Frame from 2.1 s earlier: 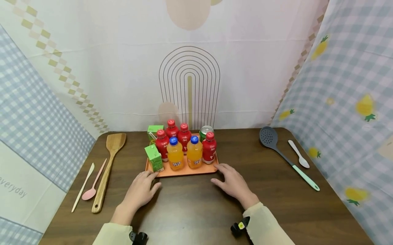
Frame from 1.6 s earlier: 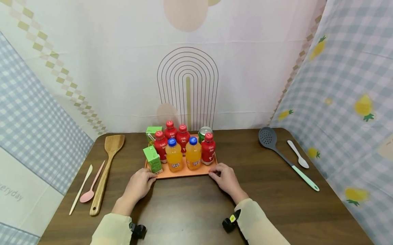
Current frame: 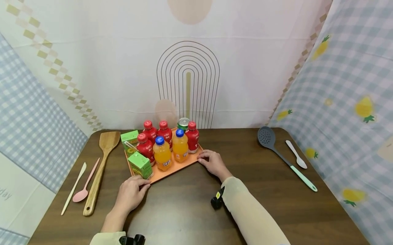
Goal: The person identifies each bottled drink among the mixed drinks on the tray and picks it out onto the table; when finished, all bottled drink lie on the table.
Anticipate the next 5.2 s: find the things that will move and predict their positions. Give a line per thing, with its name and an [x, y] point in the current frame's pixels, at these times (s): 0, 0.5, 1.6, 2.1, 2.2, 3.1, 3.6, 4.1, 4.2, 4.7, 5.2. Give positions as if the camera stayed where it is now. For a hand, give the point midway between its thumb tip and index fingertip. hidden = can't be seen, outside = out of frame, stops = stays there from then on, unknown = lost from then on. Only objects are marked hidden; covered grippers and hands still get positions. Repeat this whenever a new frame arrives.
red drink bottle: [192, 138] [192, 137] [192, 137] [192, 137] [192, 137] [192, 140] [193, 145] [220, 141] [232, 142] [255, 143] [253, 146]
right hand: [199, 159] [199, 159] [200, 155] [201, 130] [198, 128] [192, 128] [194, 134] [224, 129] [236, 129] [261, 132] [259, 134]

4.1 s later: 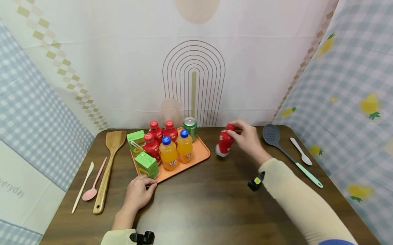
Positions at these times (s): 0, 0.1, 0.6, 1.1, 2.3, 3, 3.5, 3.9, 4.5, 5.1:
red drink bottle: [225, 141] [237, 142] [261, 142] [259, 144] [260, 143] [263, 143] stops
right hand: [229, 128] [241, 128] [266, 131] [264, 133] [264, 133] [263, 126] [224, 126] [188, 133] [180, 134] [181, 134]

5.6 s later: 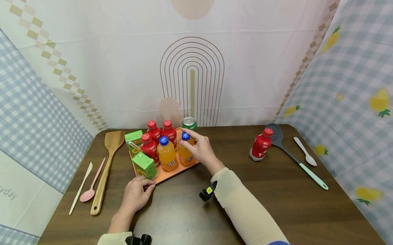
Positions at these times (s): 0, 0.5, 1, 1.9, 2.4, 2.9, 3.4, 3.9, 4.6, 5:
orange soda bottle with blue cap: [186, 150] [187, 151] [187, 151] [206, 149] [227, 151] [238, 149] [239, 147] [240, 147] stops
right hand: [182, 135] [184, 136] [184, 137] [209, 134] [229, 135] [241, 133] [240, 132] [242, 131] stops

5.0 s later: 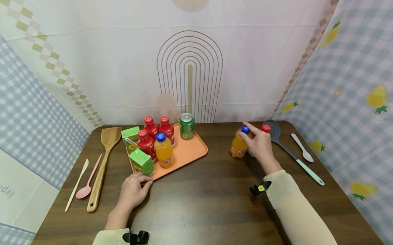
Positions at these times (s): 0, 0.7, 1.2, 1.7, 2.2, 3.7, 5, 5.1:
orange soda bottle with blue cap: [164, 150] [164, 150] [164, 150] [164, 150] [164, 150] [164, 152] [199, 151] [204, 153]
right hand: [242, 127] [241, 123] [211, 132] [180, 139] [164, 138] [158, 141] [199, 140] [204, 142]

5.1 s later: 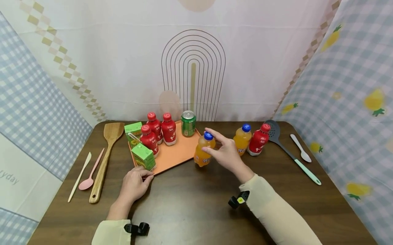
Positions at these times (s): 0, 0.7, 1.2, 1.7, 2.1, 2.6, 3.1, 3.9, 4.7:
orange soda bottle with blue cap: [204, 150] [240, 153] [258, 155] [266, 155] stops
right hand: [205, 139] [244, 142] [263, 143] [270, 142] [270, 142] [270, 142] [270, 143] [271, 142] [256, 125]

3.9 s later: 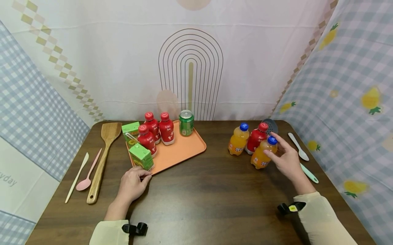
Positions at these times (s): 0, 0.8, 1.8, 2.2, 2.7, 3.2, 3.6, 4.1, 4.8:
red drink bottle: [166, 129] [166, 129] [166, 129] [166, 129] [166, 131] [167, 133] [167, 135] [168, 137] [170, 141]
right hand: [269, 141] [254, 125] [168, 121] [162, 116] [162, 117] [163, 119] [164, 121] [165, 124] [167, 128]

